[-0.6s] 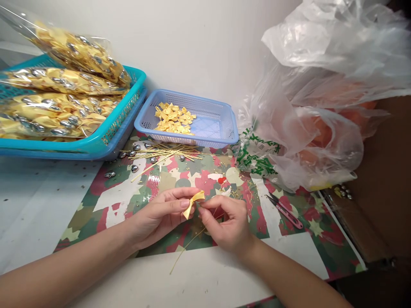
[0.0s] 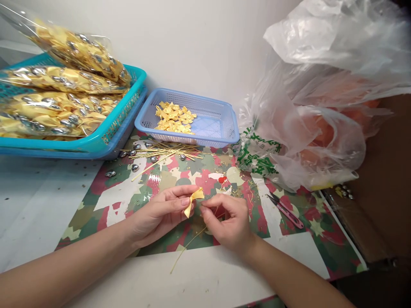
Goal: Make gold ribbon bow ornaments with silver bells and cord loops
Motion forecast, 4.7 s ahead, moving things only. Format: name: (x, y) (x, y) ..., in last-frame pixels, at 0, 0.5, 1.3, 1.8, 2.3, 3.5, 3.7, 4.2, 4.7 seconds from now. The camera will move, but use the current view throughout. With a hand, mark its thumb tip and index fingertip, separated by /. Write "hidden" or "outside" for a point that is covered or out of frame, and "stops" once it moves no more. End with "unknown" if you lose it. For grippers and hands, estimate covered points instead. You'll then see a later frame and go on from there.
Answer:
gold ribbon bow: (192, 199) (192, 200) (192, 200) (193, 203) (194, 204) (206, 199) (200, 201) (177, 197) (179, 196)
thin gold cord: (191, 240) (191, 240) (192, 240) (191, 239) (192, 239) (200, 243) (201, 240) hidden (296, 193)
left hand: (192, 201)/(198, 191) (192, 200)/(197, 191) (192, 202)/(198, 192) (194, 204)/(200, 197) (197, 207)/(202, 196) (209, 215)/(213, 196) (207, 217)/(215, 199) (171, 210)/(185, 197) (179, 211)/(186, 192)
right hand: (206, 207)/(202, 213) (206, 207)/(201, 213) (207, 207)/(202, 213) (205, 207)/(202, 214) (199, 206)/(200, 212) (199, 208)/(197, 194) (204, 201)/(198, 210) unknown

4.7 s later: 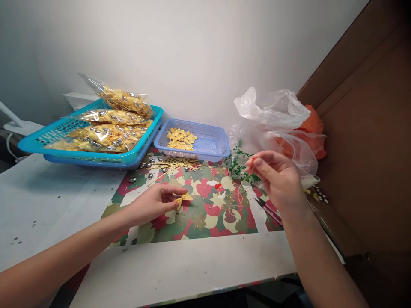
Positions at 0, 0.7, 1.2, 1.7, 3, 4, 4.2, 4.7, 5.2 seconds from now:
gold ribbon bow: (183, 199) (177, 190) stops
thin gold cord: (252, 175) (250, 167) (130, 169) (153, 217) (190, 198) (188, 203) (188, 203) (188, 205) (191, 209)
left hand: (185, 205)/(189, 194) (236, 202)/(228, 229) unknown
right hand: (254, 158)/(253, 159) (265, 115)/(251, 120) (214, 182)/(211, 185) (184, 209)/(179, 198) (199, 198)/(195, 205) (200, 201)/(196, 208) (201, 202)/(196, 209) (198, 204)/(196, 208) (198, 207)/(194, 217)

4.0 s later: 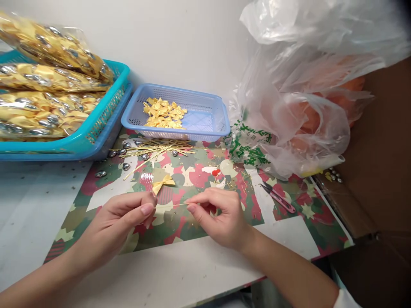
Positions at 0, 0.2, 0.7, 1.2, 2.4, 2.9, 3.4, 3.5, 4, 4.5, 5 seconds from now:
thin gold cord: (175, 205) (174, 206) (175, 208) (179, 214) (175, 212) (172, 220) (174, 222) (174, 221) (173, 219) (184, 200) (184, 202)
left hand: (153, 201)/(137, 227) (153, 202)/(135, 228) (153, 203)/(137, 229) (168, 203)/(180, 202) (172, 204)/(168, 224) (168, 213)/(156, 235) (172, 221)/(157, 232) (173, 219)/(159, 231) (174, 215)/(161, 229) (171, 201)/(172, 213) (173, 203)/(181, 205)
right hand: (190, 204)/(185, 212) (191, 205)/(186, 213) (188, 209)/(185, 214) (188, 212)/(185, 223) (179, 215)/(183, 223) (181, 213)/(184, 222) (180, 210)/(181, 220) (181, 210)/(182, 219) (179, 217)/(177, 221) (197, 195)/(197, 203) (193, 203)/(188, 192)

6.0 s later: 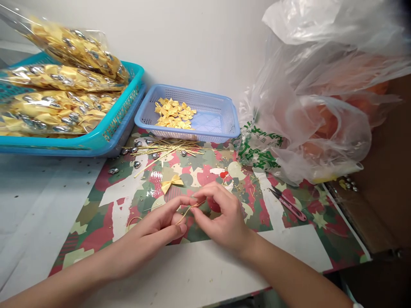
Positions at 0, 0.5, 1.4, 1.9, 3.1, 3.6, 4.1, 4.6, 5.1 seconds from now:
thin gold cord: (186, 213) (192, 203) (190, 209) (190, 204) (198, 217) (190, 210) (184, 208) (183, 210) (180, 214)
left hand: (188, 217)/(198, 204) (185, 206)/(188, 209) (187, 209)/(184, 217) (185, 206)/(181, 216) unknown
right hand: (197, 207)/(193, 203) (194, 205)/(199, 193) (190, 209)/(200, 195) (196, 207)/(200, 193) (192, 210)/(195, 201) (194, 207)/(195, 202) (195, 196)/(184, 209) (179, 218)/(178, 219) (181, 223)/(185, 229)

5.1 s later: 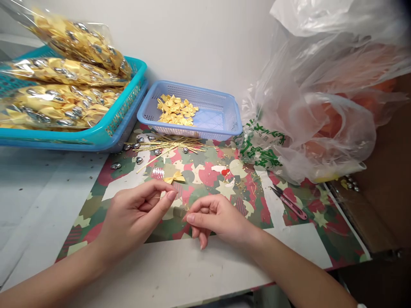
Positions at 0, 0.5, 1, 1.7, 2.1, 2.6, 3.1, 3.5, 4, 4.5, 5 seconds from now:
thin gold cord: (182, 210) (185, 202) (188, 208) (188, 207) (189, 207) (186, 213) (187, 211) (187, 208) (195, 212) (195, 216) (193, 211)
left hand: (170, 193)/(171, 200) (178, 203)/(179, 208) (179, 200)/(180, 207) (178, 196)/(182, 198) (179, 197)/(182, 200) (175, 202)/(152, 222) (177, 199)/(147, 215) (178, 195)/(152, 214) (188, 219)/(205, 202) (187, 211)/(182, 224) (183, 209)/(179, 223)
right hand: (182, 219)/(187, 224) (190, 204)/(184, 202) (190, 209)/(188, 220) (196, 215)/(195, 221) (198, 215)/(197, 223) (200, 215)/(199, 224) (199, 216)/(200, 224) (200, 213)/(200, 221) (195, 213)/(196, 222) (202, 210)/(193, 226) (200, 212)/(195, 225)

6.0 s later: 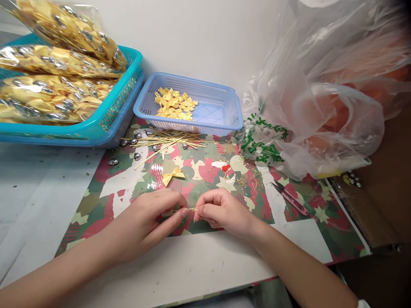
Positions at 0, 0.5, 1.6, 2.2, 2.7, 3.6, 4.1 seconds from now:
left hand: (183, 208)/(179, 224) (185, 212)/(183, 229) (183, 209)/(176, 228) (183, 209)/(178, 227) (181, 209)/(171, 229) (188, 217)/(198, 212) (191, 208)/(185, 231)
right hand: (199, 212)/(196, 222) (190, 213)/(195, 221) (204, 207)/(200, 219) (195, 215)/(199, 220) (205, 213)/(208, 222) (204, 212)/(207, 225) (276, 185)/(274, 187)

